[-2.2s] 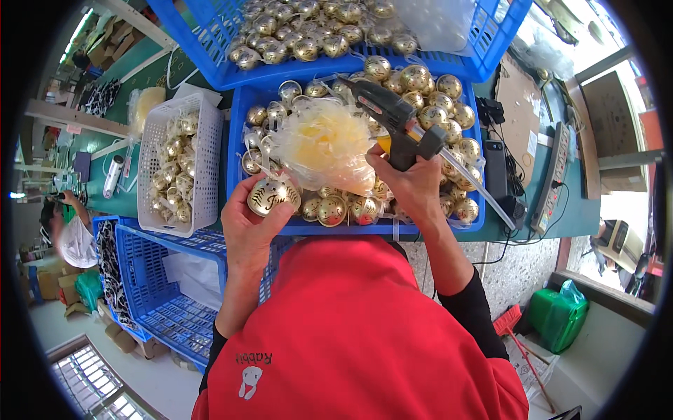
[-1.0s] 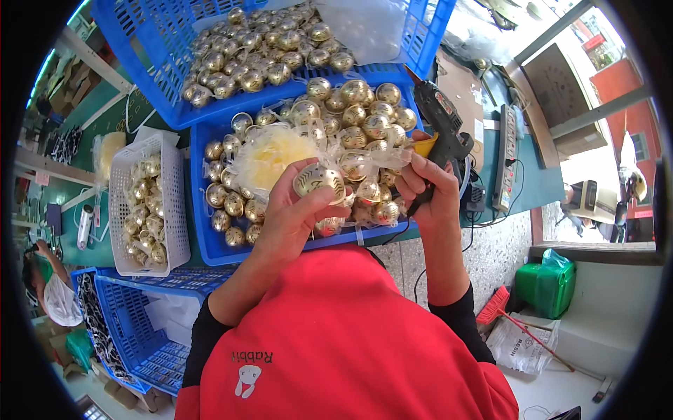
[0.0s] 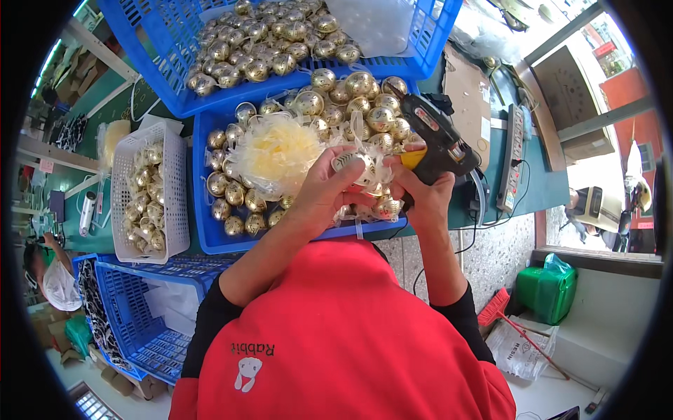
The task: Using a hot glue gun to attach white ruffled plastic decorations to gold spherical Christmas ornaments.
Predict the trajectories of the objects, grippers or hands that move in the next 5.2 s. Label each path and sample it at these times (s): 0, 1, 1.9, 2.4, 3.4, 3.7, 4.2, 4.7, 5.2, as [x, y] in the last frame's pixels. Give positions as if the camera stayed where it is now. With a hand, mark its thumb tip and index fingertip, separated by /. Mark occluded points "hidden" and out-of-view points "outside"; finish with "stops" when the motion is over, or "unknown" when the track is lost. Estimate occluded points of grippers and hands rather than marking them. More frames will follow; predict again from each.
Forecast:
black hot glue gun: [436, 136] [416, 153] [416, 156] [410, 153] [413, 165] [410, 168] [418, 167] [423, 164] [443, 170]
gold ball ornament: [352, 168] [349, 178] [344, 182] [346, 190] [350, 192] [349, 192] [353, 193] [357, 193] [340, 188]
sheer white ribbon bow: [379, 166] [372, 176] [363, 182] [360, 181] [364, 182] [363, 181] [368, 180] [374, 177] [361, 164]
left hand: [352, 155]/[358, 150] [358, 176]/[355, 159] [355, 170]/[353, 161] [347, 162]/[345, 162] [350, 157]/[347, 159] [347, 161]/[344, 159] [349, 160]/[349, 161] [355, 160]/[356, 161] [305, 141]/[337, 142]
right hand: [396, 166]/[406, 146] [381, 189]/[394, 160] [375, 188]/[393, 160] [372, 184]/[389, 160] [377, 190]/[393, 173] [372, 194]/[388, 177] [374, 193]/[391, 176] [378, 191]/[396, 173] [405, 183]/[416, 170]

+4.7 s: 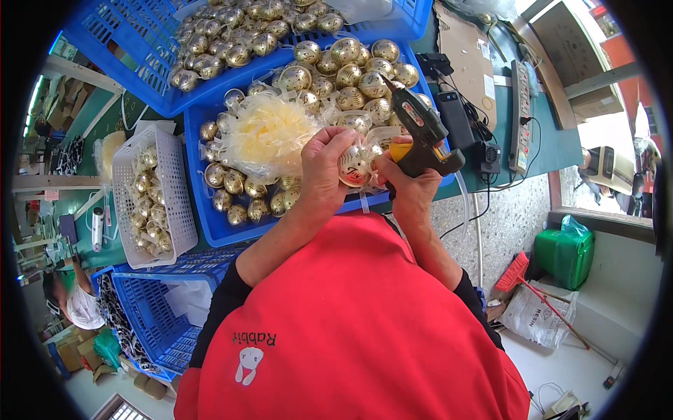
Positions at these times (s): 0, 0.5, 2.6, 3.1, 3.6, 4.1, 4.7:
black hot glue gun: [422, 127] [446, 132] [514, 97] [495, 96] [489, 93] [493, 87] [493, 87]
gold ball ornament: [355, 166] [335, 163] hidden hidden hidden hidden hidden
sheer white ribbon bow: [372, 147] [354, 135] hidden hidden hidden hidden hidden
left hand: [349, 131]/[351, 132] [290, 118]/[327, 115] [119, 235]/[119, 241] [289, 125]/[288, 112] [367, 111]/[363, 106] [360, 130]/[362, 121] [393, 138]/[391, 132]
right hand: [378, 161]/[396, 140] [406, 150]/[417, 135] [491, 110]/[489, 110] [488, 99]/[487, 107] [485, 113]/[498, 117] [452, 113]/[454, 103] [409, 134]/[404, 132]

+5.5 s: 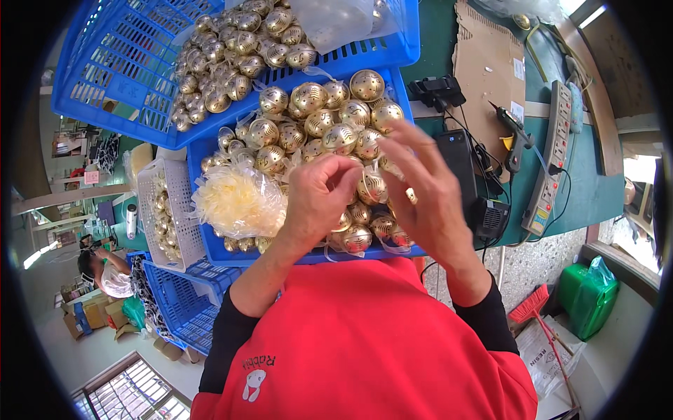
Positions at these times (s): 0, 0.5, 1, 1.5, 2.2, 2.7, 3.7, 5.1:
gold ball ornament: [340, 140] [341, 139] [350, 168] [345, 177] [347, 188] [334, 217] [346, 246] [341, 255]
thin sheer ribbon strip: [364, 173] [363, 160] [361, 147] [358, 158] [354, 163] [352, 201] [349, 224] hidden
left hand: [356, 171]/[356, 168] [356, 151]/[341, 142] [361, 184]/[353, 141] [354, 192]/[354, 151] [349, 172]/[356, 165] [317, 194]/[315, 191] [339, 230]/[349, 223] [330, 210]/[325, 208]
right hand: [391, 170]/[384, 146] [378, 157]/[382, 155] [368, 153]/[371, 153] [367, 170]/[369, 164] [362, 175]/[360, 164] [391, 212]/[392, 208] [373, 189]/[365, 194] [346, 213]/[345, 212]

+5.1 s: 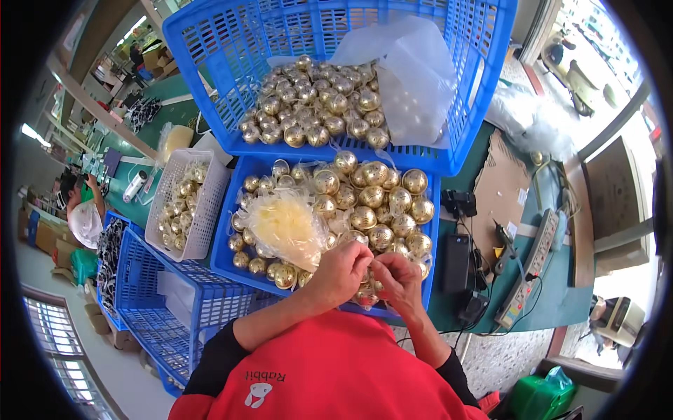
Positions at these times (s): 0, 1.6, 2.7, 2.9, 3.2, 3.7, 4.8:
gold ball ornament: [366, 294] [352, 294] hidden hidden [337, 297] [339, 292] hidden
left hand: [370, 257]/[365, 255] [355, 281]/[357, 278] [318, 281]/[326, 276] [311, 268]/[320, 264] [323, 277]/[329, 270] [327, 274]/[324, 267] [332, 294]/[323, 286]
right hand: [375, 265]/[373, 265] [362, 283]/[363, 282] [331, 287]/[324, 279] [324, 285]/[319, 277] [335, 284]/[336, 280] [334, 277]/[338, 274] [341, 289]/[342, 284]

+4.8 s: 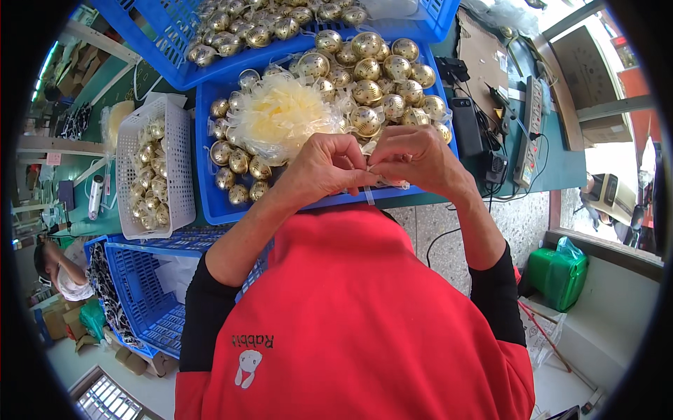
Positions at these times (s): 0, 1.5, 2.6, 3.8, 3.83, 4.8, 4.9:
black hot glue gun: [502, 105] [502, 105] [502, 105] [502, 105] [502, 105] [511, 124] [491, 128]
gold ball ornament: hidden [403, 150] [424, 151] [417, 139] [413, 137] [403, 121] [399, 123]
thin sheer ribbon strip: [368, 166] [408, 122] [439, 124] hidden hidden hidden hidden
left hand: [374, 179]/[359, 175] [385, 118]/[376, 121] [427, 138]/[427, 128] [427, 145]/[426, 119] [423, 144]/[422, 116] [412, 129]/[408, 90] [407, 132]/[404, 92]
right hand: [381, 170]/[380, 163] [423, 136]/[417, 132] [454, 104]/[447, 106] [492, 115]/[492, 115] [500, 119]/[503, 121] [509, 150]/[494, 134] [489, 153]/[474, 139]

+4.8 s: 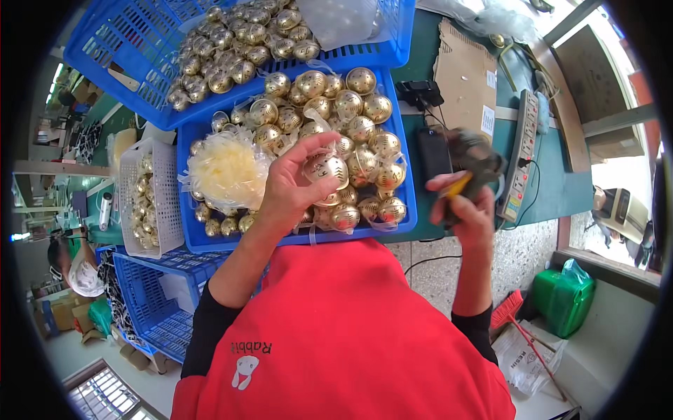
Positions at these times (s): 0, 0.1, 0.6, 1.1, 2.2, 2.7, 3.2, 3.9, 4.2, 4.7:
black hot glue gun: [471, 163] [439, 171] [376, 152] [340, 181] [330, 188] [324, 190] [330, 190] [322, 195] [317, 199] [373, 144]
gold ball ornament: [327, 173] [320, 177] [263, 201] [238, 197] [238, 195] [241, 194] [240, 193] [239, 194] [236, 203] [218, 203]
left hand: [336, 181]/[335, 138] [328, 186]/[329, 141] [268, 209]/[268, 163] [252, 210]/[241, 160] [256, 206]/[239, 156] [260, 203]/[244, 155] [259, 203]/[241, 156] [259, 205]/[240, 158] [253, 210]/[231, 164] [233, 216]/[207, 165]
right hand: [460, 197]/[448, 176] [428, 204]/[416, 185] [357, 217]/[357, 157] [327, 229]/[321, 190] [323, 225]/[319, 207] [317, 228]/[316, 206] [323, 228]/[323, 208] [317, 230]/[318, 223] [313, 236]/[311, 225] [329, 186]/[330, 162]

